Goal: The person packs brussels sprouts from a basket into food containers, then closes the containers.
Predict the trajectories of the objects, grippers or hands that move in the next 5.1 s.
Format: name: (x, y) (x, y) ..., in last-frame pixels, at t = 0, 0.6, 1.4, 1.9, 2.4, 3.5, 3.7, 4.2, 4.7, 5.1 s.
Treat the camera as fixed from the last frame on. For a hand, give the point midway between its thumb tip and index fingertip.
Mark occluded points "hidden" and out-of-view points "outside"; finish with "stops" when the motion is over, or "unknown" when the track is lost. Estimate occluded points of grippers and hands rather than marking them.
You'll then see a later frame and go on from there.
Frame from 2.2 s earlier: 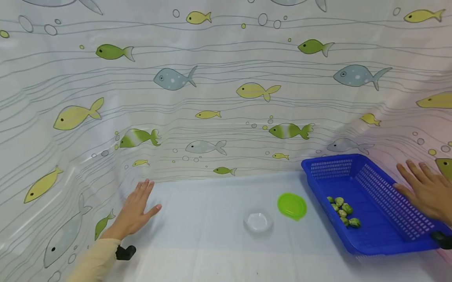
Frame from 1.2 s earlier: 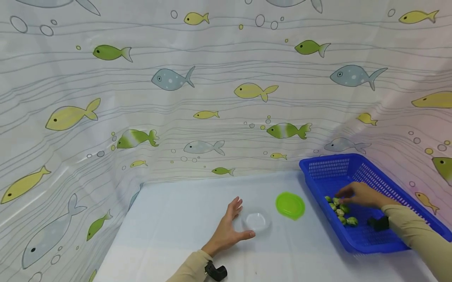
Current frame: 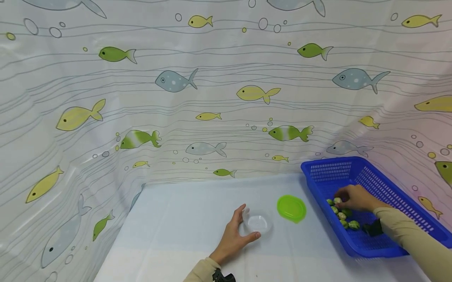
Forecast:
pale yellow-green brussels sprout: (338, 201) (338, 200) (338, 193) (330, 184) (318, 183) (282, 196) (275, 199) (263, 206) (257, 210) (255, 212)
right hand: (333, 204) (335, 204) (335, 198) (329, 187) (315, 186) (279, 198) (272, 201) (260, 208) (254, 212) (251, 215)

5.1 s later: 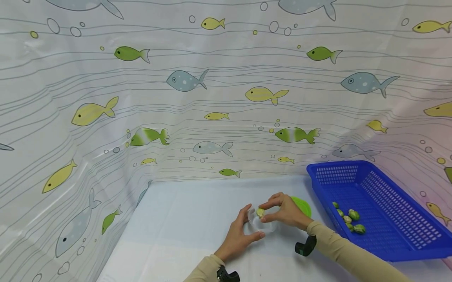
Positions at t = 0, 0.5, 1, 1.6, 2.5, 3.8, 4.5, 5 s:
pale yellow-green brussels sprout: (260, 212) (257, 214) (255, 217) (255, 218) stops
right hand: (256, 214) (253, 216) (251, 219) (251, 221) (251, 222) (324, 187) (344, 208) (350, 213)

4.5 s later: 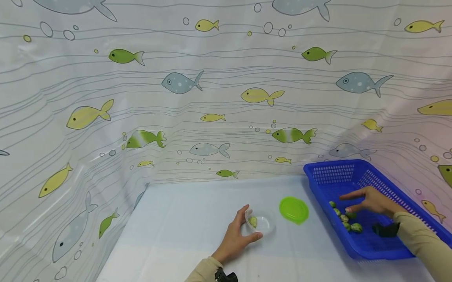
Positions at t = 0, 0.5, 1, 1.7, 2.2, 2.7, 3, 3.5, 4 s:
large green brussels sprout: (351, 215) (351, 215) (349, 213) (349, 212) (344, 204) (341, 195) (337, 191) (326, 187) (314, 186)
right hand: (341, 207) (347, 212) (349, 214) (348, 214) (344, 207) (341, 198) (337, 193) (325, 189) (313, 188)

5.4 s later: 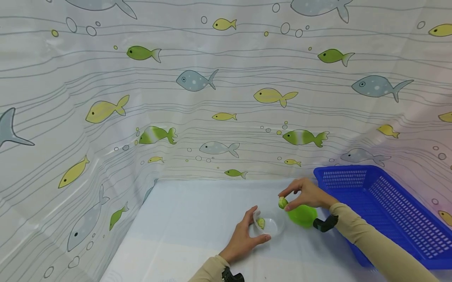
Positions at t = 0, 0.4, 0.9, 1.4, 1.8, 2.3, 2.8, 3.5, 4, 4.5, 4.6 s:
large green brussels sprout: (282, 203) (274, 212) (271, 219) stops
right hand: (279, 204) (269, 214) (266, 221) (264, 222) (263, 222) (265, 225) (264, 224) (263, 223) (265, 223) (269, 217) (273, 212)

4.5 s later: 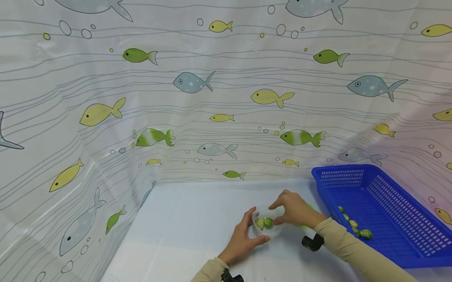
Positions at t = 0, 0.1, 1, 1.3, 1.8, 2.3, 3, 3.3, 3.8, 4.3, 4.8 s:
right hand: (268, 218) (271, 213) (331, 194) (334, 202) (336, 210) stops

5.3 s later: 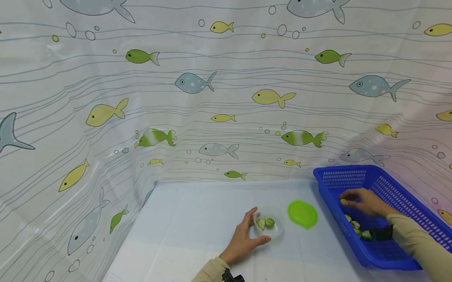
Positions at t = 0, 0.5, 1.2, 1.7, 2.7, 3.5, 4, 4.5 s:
small green brussels sprout: (343, 201) (340, 196) (334, 191) (324, 191) (298, 201) (275, 213) (270, 224) (268, 226)
right hand: (338, 204) (334, 198) (328, 192) (319, 192) (293, 203) (271, 214) (266, 224) (263, 227)

